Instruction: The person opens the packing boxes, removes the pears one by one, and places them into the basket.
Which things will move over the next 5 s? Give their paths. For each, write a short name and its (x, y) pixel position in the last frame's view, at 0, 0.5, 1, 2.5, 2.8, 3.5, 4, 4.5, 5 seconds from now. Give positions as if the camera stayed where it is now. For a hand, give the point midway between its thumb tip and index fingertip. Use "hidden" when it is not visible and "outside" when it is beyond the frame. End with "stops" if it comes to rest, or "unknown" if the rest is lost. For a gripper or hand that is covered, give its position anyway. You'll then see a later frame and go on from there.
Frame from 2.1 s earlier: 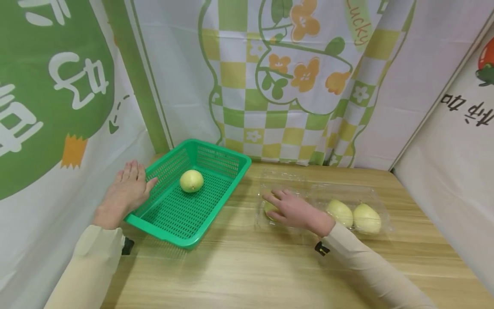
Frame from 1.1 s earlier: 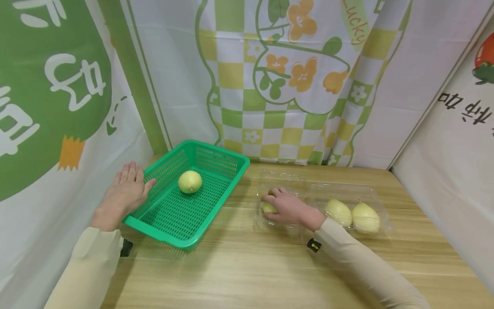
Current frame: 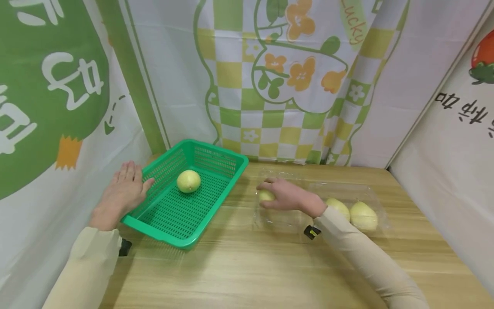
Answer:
yellow pear: (267, 197) (255, 183) (244, 177) (213, 173) (212, 173) (210, 176) (210, 179) (210, 182) (213, 184)
right hand: (251, 195) (240, 183) (229, 177) (199, 171) (197, 171) (195, 173) (196, 176) (196, 176) (198, 173)

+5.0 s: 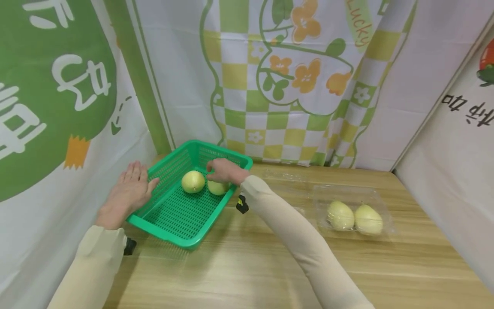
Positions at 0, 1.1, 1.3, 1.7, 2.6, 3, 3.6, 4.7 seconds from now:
left hand: (147, 170) (148, 171) (150, 170) (158, 175) (198, 186) (222, 197) (267, 224) (326, 228)
right hand: (202, 173) (215, 163) (221, 163) (240, 162) (297, 154) (320, 156) (350, 167) (369, 193)

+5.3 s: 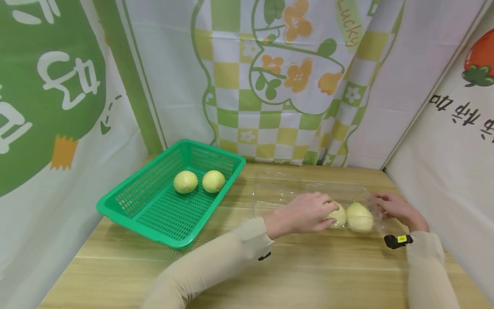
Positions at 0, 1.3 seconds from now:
left hand: (328, 213) (354, 224)

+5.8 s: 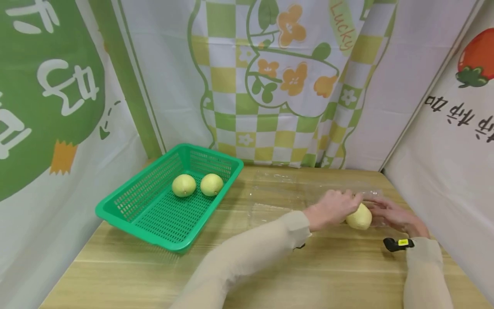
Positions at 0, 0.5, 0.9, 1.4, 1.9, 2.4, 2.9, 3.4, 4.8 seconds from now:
left hand: (342, 201) (337, 174) (317, 161) (306, 162) (305, 169) (303, 170) (302, 166) (301, 163) (274, 150)
right hand: (353, 203) (355, 206) (357, 209) (360, 211) (364, 212) (364, 207) (366, 200) (362, 196) (327, 189)

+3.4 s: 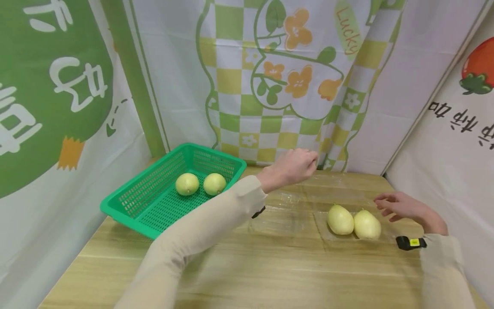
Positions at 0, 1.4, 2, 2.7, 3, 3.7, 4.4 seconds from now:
left hand: (304, 165) (278, 151) (252, 147) (205, 147) (183, 151) (151, 157) (135, 162)
right hand: (364, 199) (330, 191) (322, 197) (319, 203) stops

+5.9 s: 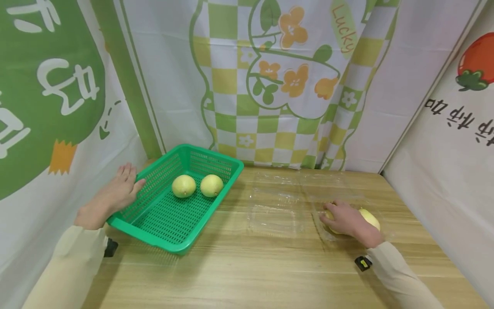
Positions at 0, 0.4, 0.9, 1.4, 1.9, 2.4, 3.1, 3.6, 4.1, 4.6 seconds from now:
yellow pear: (336, 221) (335, 221) (336, 212) (324, 197) (300, 185) (275, 181) (250, 179) (227, 175) (206, 176) (188, 177)
right hand: (313, 210) (314, 209) (317, 204) (307, 192) (283, 182) (259, 179) (234, 178) (212, 175) (192, 177) (175, 178)

